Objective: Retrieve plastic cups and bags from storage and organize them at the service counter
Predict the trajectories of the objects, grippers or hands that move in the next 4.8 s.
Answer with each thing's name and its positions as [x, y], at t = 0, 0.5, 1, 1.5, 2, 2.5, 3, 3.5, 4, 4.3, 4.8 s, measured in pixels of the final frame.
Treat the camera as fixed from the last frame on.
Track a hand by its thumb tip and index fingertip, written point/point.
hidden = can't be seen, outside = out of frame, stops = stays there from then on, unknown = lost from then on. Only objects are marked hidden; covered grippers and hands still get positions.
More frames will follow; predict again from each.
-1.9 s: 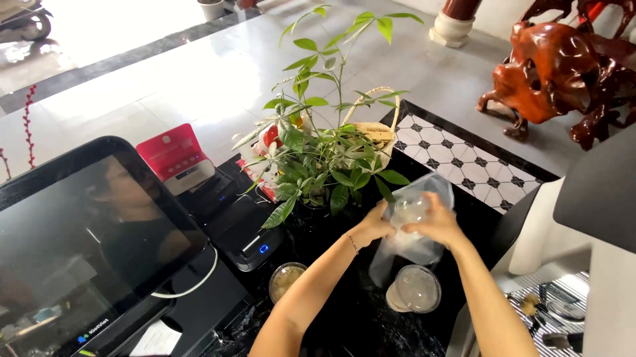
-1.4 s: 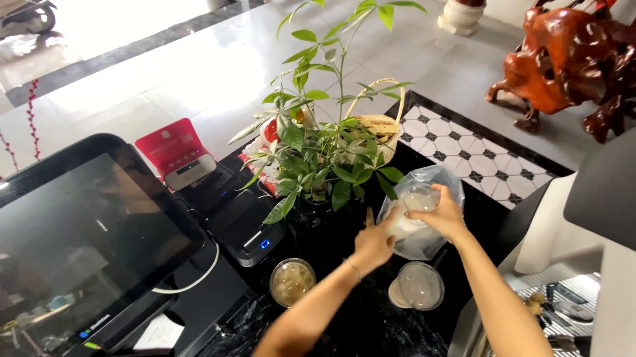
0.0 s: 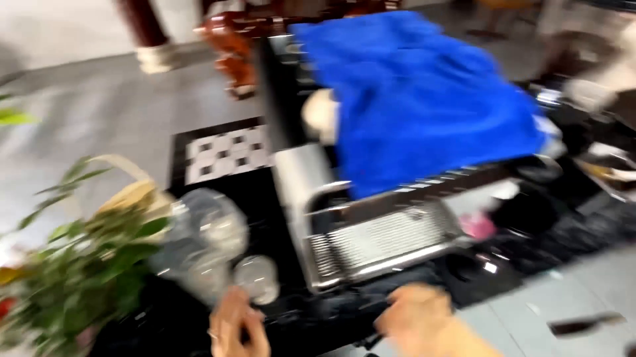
thin grey panel: hidden [479, 141] [452, 154] [421, 141] [412, 137] [412, 131] [414, 134] [436, 135] [467, 139] [518, 138] [572, 137]
black spoons and wrapped straws: hidden hidden hidden hidden [461, 132] [466, 135] [495, 128] [499, 157] [554, 136] [590, 152] [542, 218]
left hand: [250, 308]/[253, 307] [555, 234]/[566, 218] [511, 166]/[488, 144] [464, 155]/[448, 133] [456, 140]/[451, 133] [469, 139]/[460, 132] [467, 139]/[461, 135] [469, 151]/[468, 139] [523, 157]/[519, 142] [583, 169]/[579, 169] [529, 264]/[518, 257]
right hand: [399, 322]/[399, 322] [528, 181]/[515, 171] [491, 147]/[484, 144] [452, 145]/[449, 140] [470, 135]/[462, 123] [471, 133]/[473, 129] [495, 108]/[499, 108] [489, 168]/[489, 160] [528, 134]/[531, 126] [594, 124]/[598, 116] [527, 225]/[540, 230]

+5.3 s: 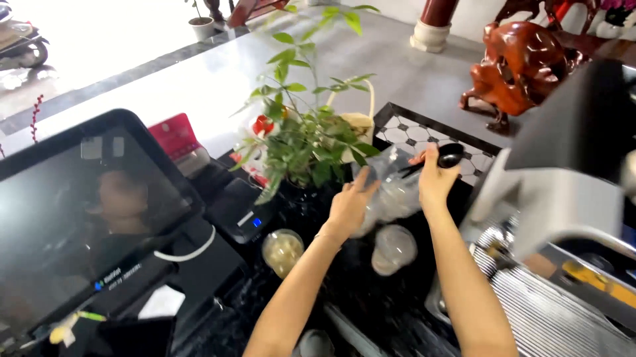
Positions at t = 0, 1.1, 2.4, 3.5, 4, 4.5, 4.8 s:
black spoons and wrapped straws: [435, 161] [393, 183] [382, 187] hidden hidden hidden hidden
left hand: [360, 210]/[377, 186] [355, 203]/[354, 205] [353, 201]/[352, 206] outside outside outside unknown
right hand: [429, 148]/[422, 164] [380, 184]/[385, 184] [376, 186]/[382, 180] unknown

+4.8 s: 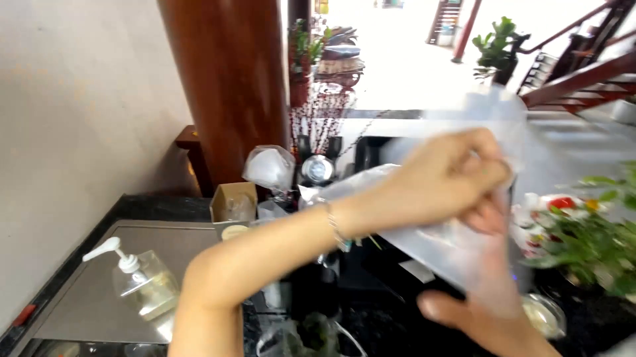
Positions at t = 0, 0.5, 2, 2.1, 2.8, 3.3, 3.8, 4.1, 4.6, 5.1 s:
clear plastic carrier bag: [452, 198] outside outside outside outside outside outside [549, 354] [528, 338] [632, 351]
lidded cup of yellow drink: [542, 317] [542, 317] [542, 317] [542, 317] [542, 317] [532, 322] outside [561, 308] [505, 339] [581, 319]
left hand: [514, 167]/[498, 181] outside outside outside outside outside [538, 354]/[520, 329] [507, 342]/[502, 317] [492, 340]/[498, 307] [576, 298]/[599, 261]
right hand: [423, 301]/[434, 206] outside outside outside outside [521, 334]/[530, 296] [631, 321]/outside [540, 330]/[545, 281] outside/[497, 313] [570, 348]/[570, 297]

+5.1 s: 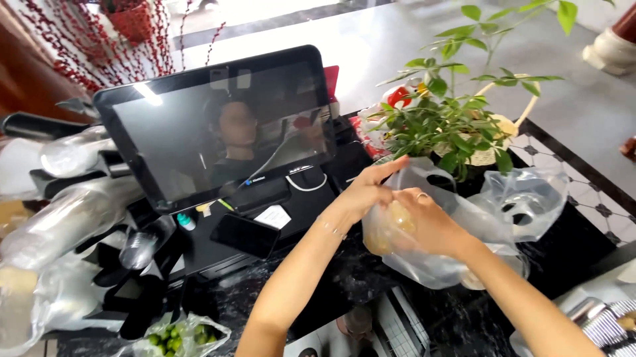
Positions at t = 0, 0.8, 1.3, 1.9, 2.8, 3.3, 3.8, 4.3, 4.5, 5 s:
clear plastic carrier bag: [432, 233] [422, 252] [438, 223] [404, 232] [392, 218] [416, 198] [412, 215] [381, 204] stops
lidded cup of yellow drink: [390, 224] [411, 210] [412, 214] stops
lidded cup of milky drink: [502, 270] [502, 270] [502, 270] [487, 265] [478, 202] [396, 218] [389, 243] [371, 239] stops
left hand: [390, 200]/[406, 156] [401, 193]/[407, 196] [442, 234]/[448, 205] [391, 250]/[415, 238] [360, 245]/[373, 232] [398, 251]/[374, 202] [395, 230]/[387, 190] [422, 287]/[429, 269] outside outside
right hand: [396, 244]/[391, 198] [410, 228]/[411, 196] [424, 211]/[422, 189] [477, 267]/[509, 241] [478, 228]/[507, 162] [391, 239]/[400, 196] [401, 251]/[392, 215] outside unknown

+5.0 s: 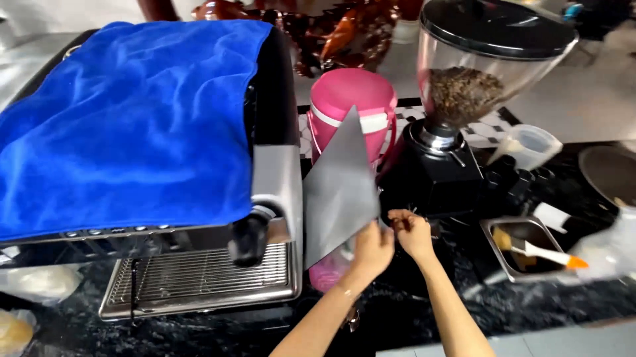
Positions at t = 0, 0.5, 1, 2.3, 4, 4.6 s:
clear plastic carrier bag: [14, 332] [14, 332] [14, 332] [14, 332] [14, 332] [17, 295]
thin grey panel: [341, 188] [311, 168] [313, 170] [342, 181] hidden hidden
black spoons and wrapped straws: hidden hidden [360, 211] [374, 200] [202, 324] outside
left hand: [388, 229]/[383, 231] [342, 197]/[346, 180] [358, 216]/[363, 203] [376, 202]/[386, 194] outside outside
right hand: [397, 220]/[389, 215] [373, 217]/[372, 212] [364, 217]/[362, 206] [366, 169]/[365, 169] [255, 229]/[257, 226] outside

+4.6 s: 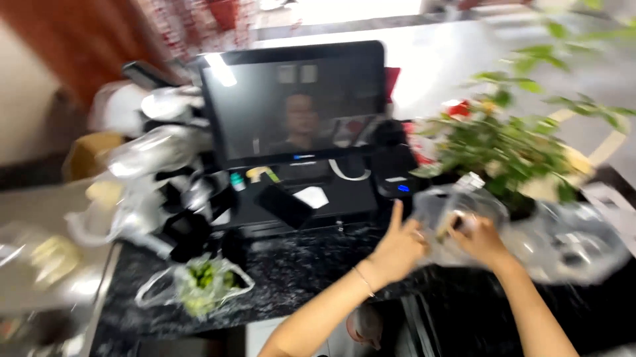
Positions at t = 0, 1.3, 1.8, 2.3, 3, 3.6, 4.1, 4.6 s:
black smartphone: [284, 205] [284, 205] hidden hidden [348, 271] [330, 242] [330, 245] [330, 249]
left hand: [416, 252]/[424, 251] [294, 260]/[292, 256] [285, 328]/[282, 324] outside [306, 309]/[308, 299] [393, 185]/[388, 169] [400, 159]/[390, 147] [403, 184]/[398, 168]
right hand: [450, 231]/[455, 223] [327, 208]/[332, 200] unknown

